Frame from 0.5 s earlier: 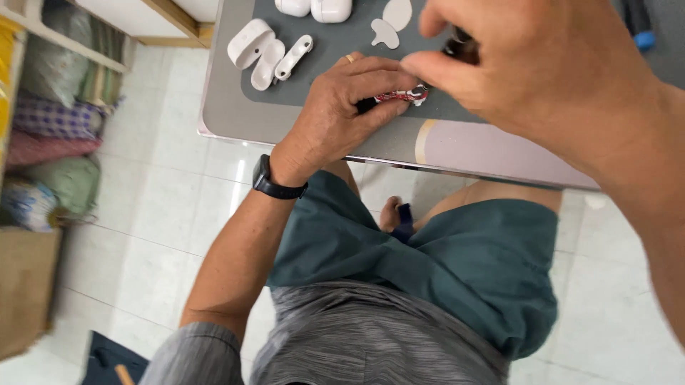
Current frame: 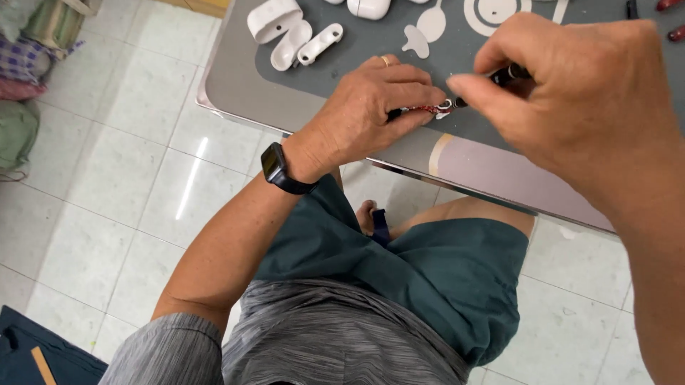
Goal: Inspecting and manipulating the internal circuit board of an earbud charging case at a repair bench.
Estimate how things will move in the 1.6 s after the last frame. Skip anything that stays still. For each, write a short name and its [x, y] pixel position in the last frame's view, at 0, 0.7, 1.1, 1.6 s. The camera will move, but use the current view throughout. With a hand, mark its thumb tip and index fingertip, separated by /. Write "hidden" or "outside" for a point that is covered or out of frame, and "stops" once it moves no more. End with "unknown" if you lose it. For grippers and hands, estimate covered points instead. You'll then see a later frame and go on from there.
black screwdriver: [501, 78] [498, 75] [499, 71] [481, 56]
left hand: [434, 113]/[444, 102] [434, 113]/[450, 97] [440, 111]/[452, 100] [442, 111]/[457, 95]
right hand: [458, 74]/[495, 67] [473, 81]/[473, 47] [475, 73]/[514, 75] [472, 63]/[528, 76]

